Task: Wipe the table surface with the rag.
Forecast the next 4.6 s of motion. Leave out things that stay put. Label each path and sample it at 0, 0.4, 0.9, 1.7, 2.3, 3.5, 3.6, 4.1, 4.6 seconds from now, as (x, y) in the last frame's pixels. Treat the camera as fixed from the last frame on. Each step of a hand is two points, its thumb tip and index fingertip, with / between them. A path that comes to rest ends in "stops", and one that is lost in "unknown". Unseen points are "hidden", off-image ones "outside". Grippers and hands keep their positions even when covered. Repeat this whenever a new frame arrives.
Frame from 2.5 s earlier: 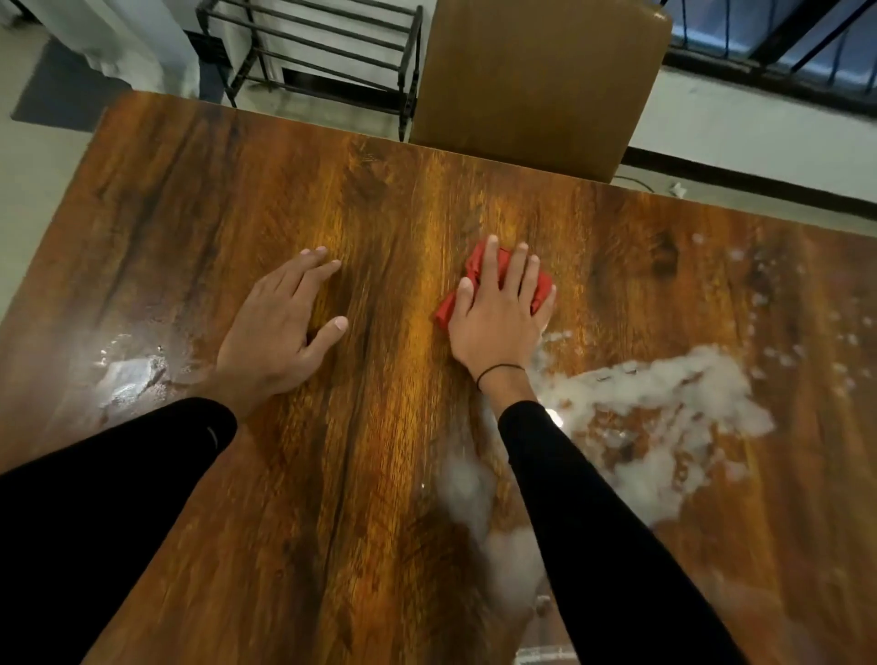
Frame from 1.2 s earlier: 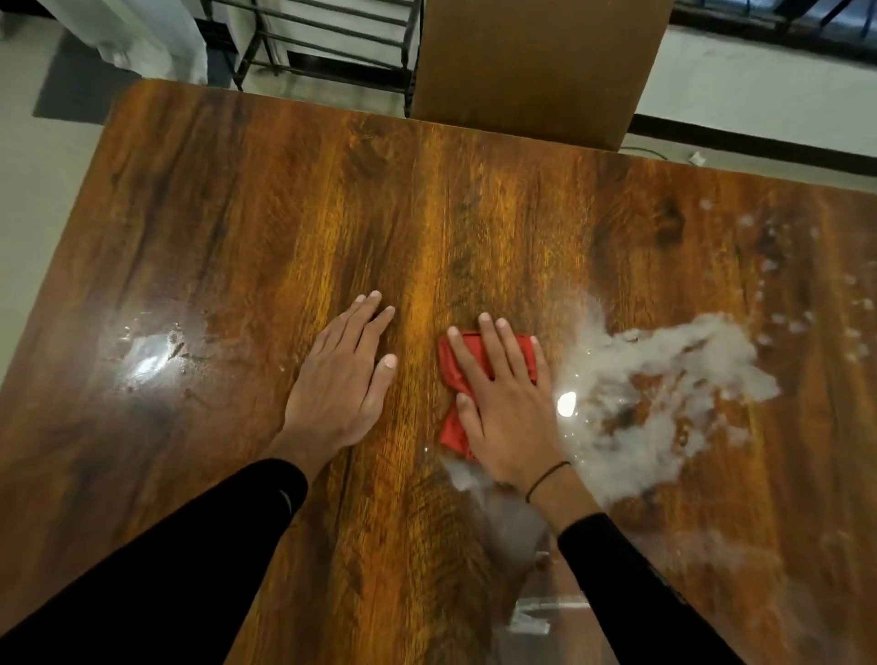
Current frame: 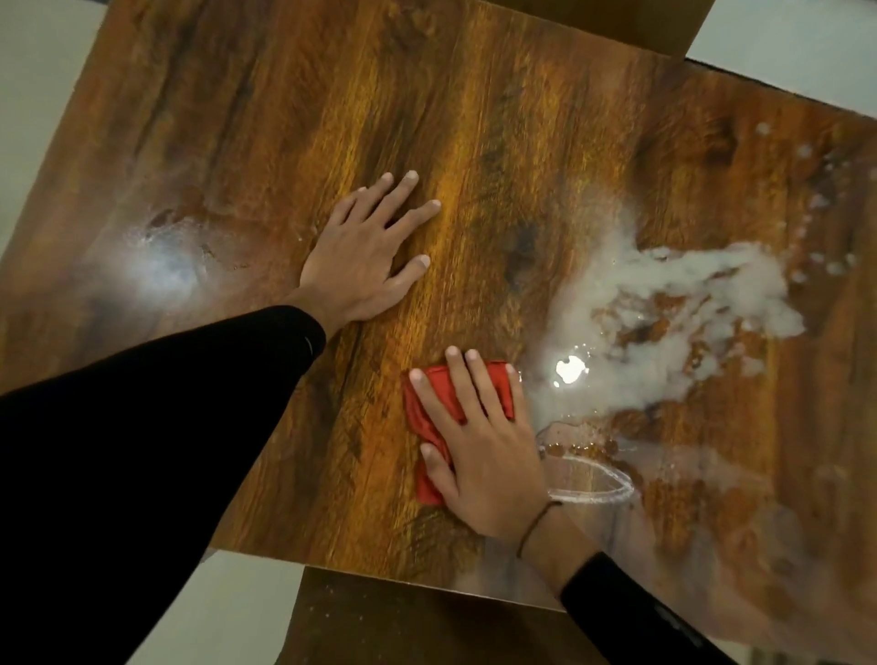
red rag: (458, 418) (451, 359) (472, 323) (485, 391) (474, 433) (490, 499) (490, 523) (669, 506) (545, 491)
left hand: (430, 250)/(435, 193) (432, 258)/(437, 195) (431, 255)/(435, 194) (369, 352)/(369, 292) (365, 353)/(372, 297) (400, 433)/(393, 379) (411, 436)/(402, 381) (461, 475)/(438, 397) (459, 474)/(440, 395)
right hand: (422, 433)/(425, 366) (407, 362)/(431, 296) (442, 323)/(467, 267) (459, 385)/(481, 327) (448, 437)/(460, 369) (452, 506)/(474, 438) (462, 536)/(464, 467) (645, 498)/(698, 460) (504, 497)/(531, 431)

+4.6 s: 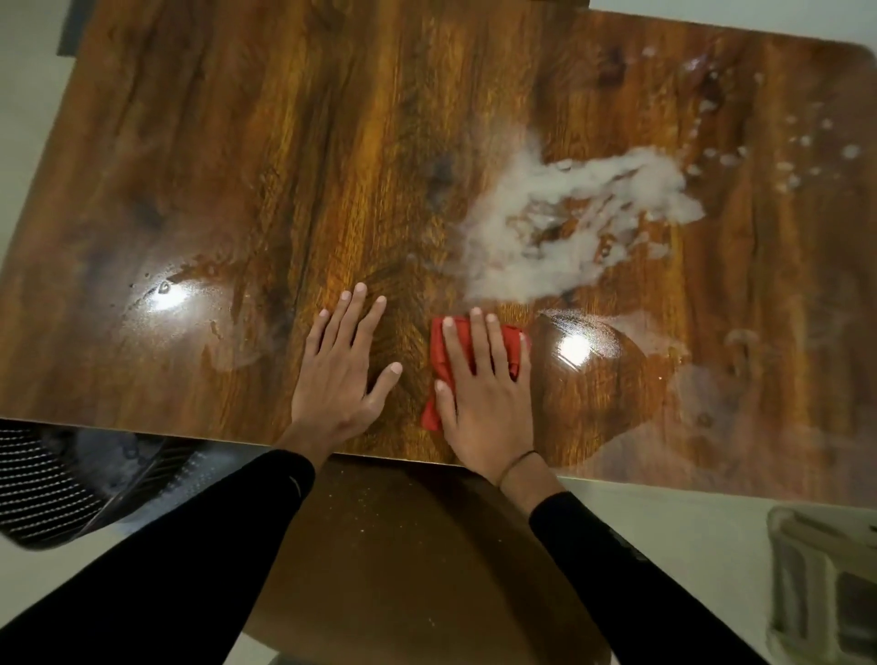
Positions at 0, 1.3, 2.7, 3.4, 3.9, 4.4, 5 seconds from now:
red rag: (474, 365) (465, 383) (521, 291) (524, 198) (436, 174) (550, 145) (533, 99)
left hand: (396, 355)/(375, 294) (358, 337)/(336, 282) (447, 316)/(388, 276) (442, 321)/(389, 281) (444, 318)/(402, 280) (477, 207)/(449, 175) (479, 214)/(452, 174)
right hand: (440, 375)/(457, 316) (450, 390)/(440, 335) (495, 305)/(496, 249) (504, 206)/(521, 156) (417, 185)/(402, 134) (528, 152)/(545, 106) (510, 102)/(510, 52)

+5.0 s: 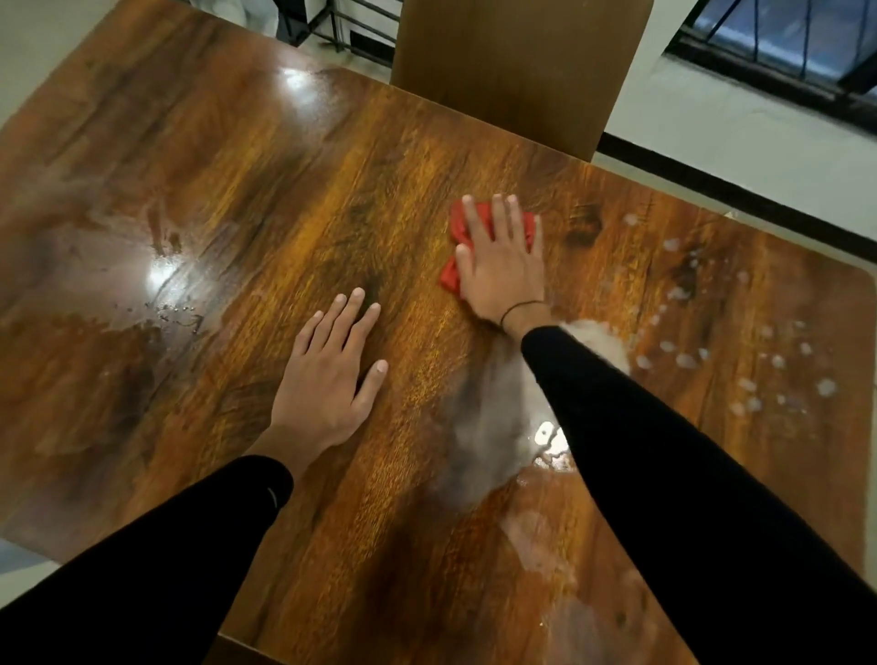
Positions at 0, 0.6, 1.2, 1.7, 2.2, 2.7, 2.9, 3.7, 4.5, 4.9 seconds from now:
red rag: (489, 240) (460, 338) (468, 344) (441, 511) (413, 459) (511, 528) (479, 524) (443, 574) (361, 643) (536, 656)
left hand: (383, 354)/(371, 301) (381, 354)/(371, 299) (378, 356)/(370, 302) (372, 354)/(364, 303) (371, 354)/(364, 307) (399, 477)/(394, 425) (396, 489)/(393, 436) (377, 487)/(389, 450) (360, 504)/(375, 454) (374, 512)/(375, 452)
right hand: (462, 238)/(475, 188) (429, 342)/(450, 287) (435, 352)/(455, 296) (409, 514)/(423, 448) (380, 464)/(406, 401) (480, 531)/(504, 467) (444, 530)/(469, 462) (410, 590)/(422, 516) outside/(301, 637) outside/(483, 617)

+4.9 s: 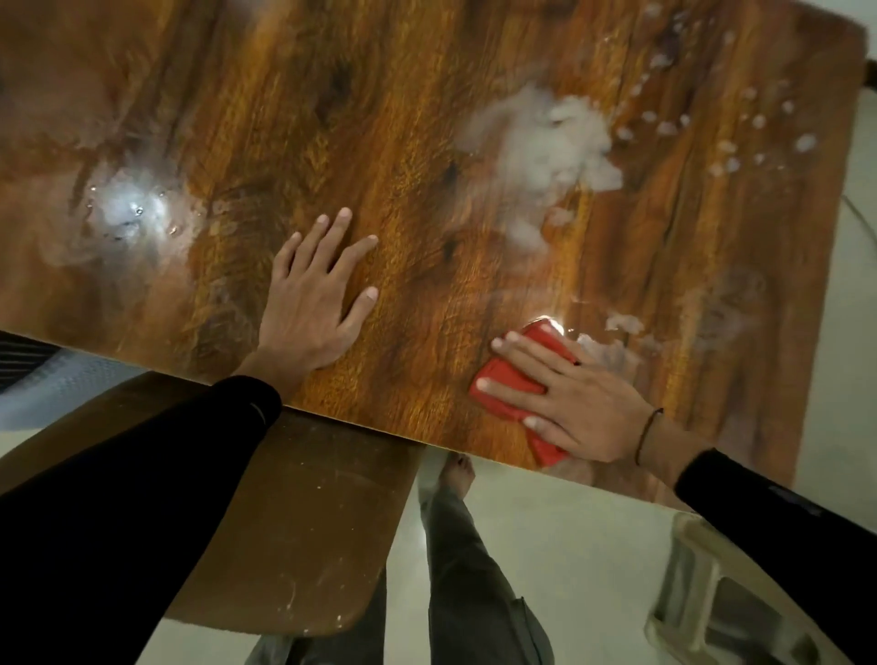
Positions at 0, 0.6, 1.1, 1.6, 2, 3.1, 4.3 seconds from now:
red rag: (532, 388) (504, 359) (590, 254) (460, 188) (575, 206) (551, 106) (522, 239)
left hand: (374, 282)/(368, 231) (393, 238)/(383, 205) (450, 280)/(400, 197) (447, 282)/(389, 196) (445, 283)/(389, 197) (439, 271)/(391, 195) (432, 262)/(398, 194)
right hand: (519, 407)/(483, 366) (467, 367)/(478, 308) (563, 254)/(597, 206) (443, 199)/(419, 149) (553, 210)/(568, 158) (522, 122)/(520, 57) (496, 262)/(480, 201)

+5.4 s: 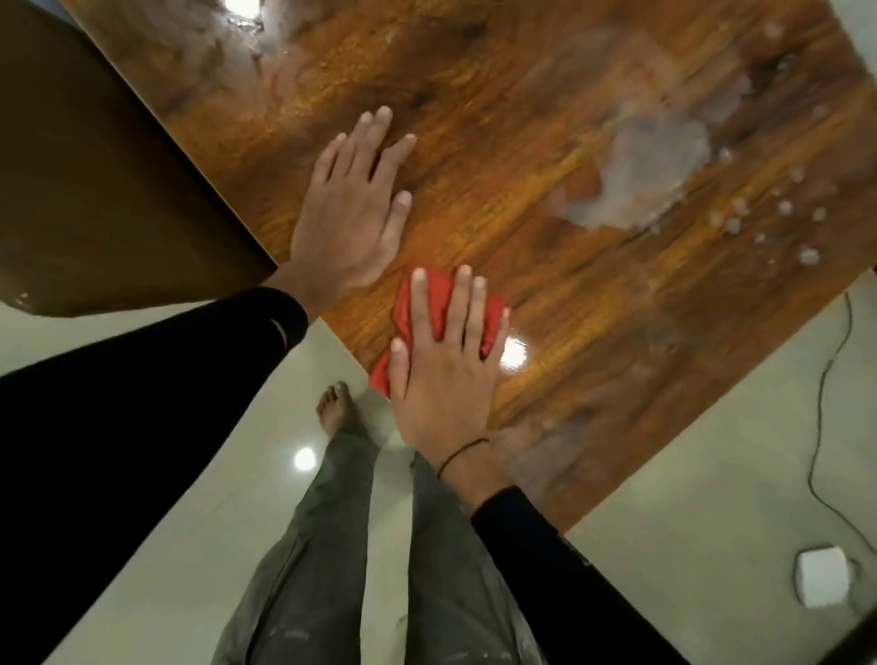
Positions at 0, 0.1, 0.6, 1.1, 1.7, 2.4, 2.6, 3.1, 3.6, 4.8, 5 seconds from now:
red rag: (440, 324) (459, 369) (542, 336) (546, 446) (576, 466) (707, 302) (640, 354) (682, 243) (573, 318) (532, 149) (564, 60)
left hand: (404, 182)/(401, 124) (413, 189)/(403, 124) (441, 220)/(410, 128) (441, 226)/(410, 136) (522, 301)/(495, 232) (531, 307)/(484, 225) (530, 308)/(481, 224) (525, 310)/(477, 226) (515, 293)/(473, 226) (525, 304)/(470, 222) (521, 295)/(457, 219)
right hand: (402, 332)/(432, 269) (420, 382)/(439, 318) (496, 330)/(554, 283) (499, 445)/(539, 385) (540, 465)/(570, 407) (680, 288)/(740, 251) (602, 357)/(631, 294) (638, 251)/(673, 190) (543, 346)/(530, 282) (508, 176)/(481, 107) (531, 76)/outside

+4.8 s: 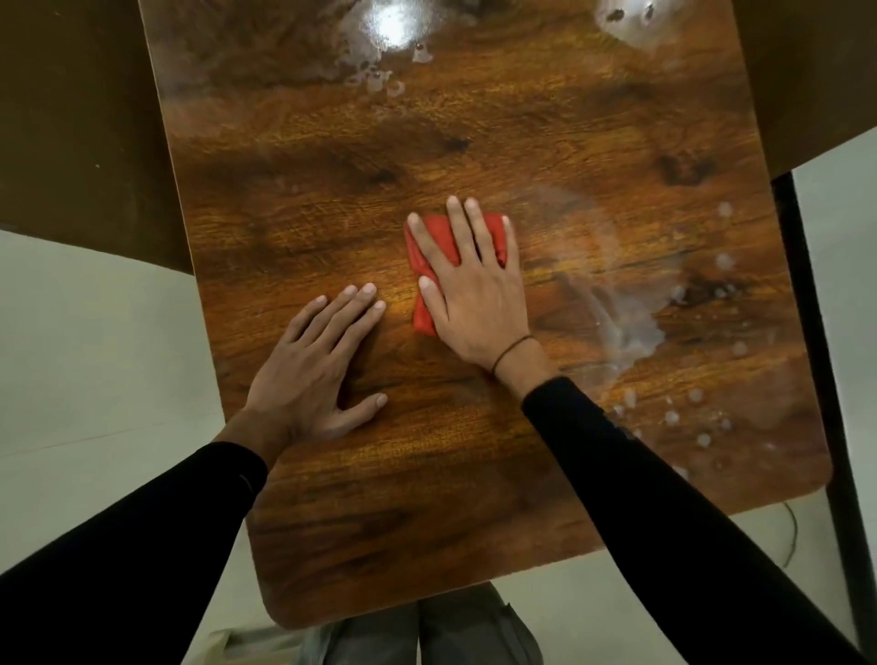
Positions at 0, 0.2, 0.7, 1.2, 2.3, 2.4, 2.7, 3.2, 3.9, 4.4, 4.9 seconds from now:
red rag: (454, 261) (514, 201) (470, 388) (473, 267) (605, 424) (623, 378) (579, 355) (620, 380) (635, 415) (704, 451) (699, 447)
left hand: (389, 389)/(374, 295) (386, 380)/(362, 288) (372, 349)/(326, 270) (369, 345)/(325, 267) (470, 366)/(427, 310) (483, 371)/(431, 311) (487, 373)/(438, 311) (485, 374)/(433, 312) (487, 376)/(435, 316) (501, 384)/(448, 321) (590, 410)/(534, 374)
right hand: (422, 273)/(422, 206) (479, 202)/(499, 138) (450, 405)/(433, 339) (442, 284)/(444, 213) (575, 448)/(554, 395) (590, 396)/(576, 335) (542, 377)/(542, 308) (580, 388)/(601, 325) (592, 419)/(632, 360) (658, 461)/(674, 396) (659, 467)/(666, 399)

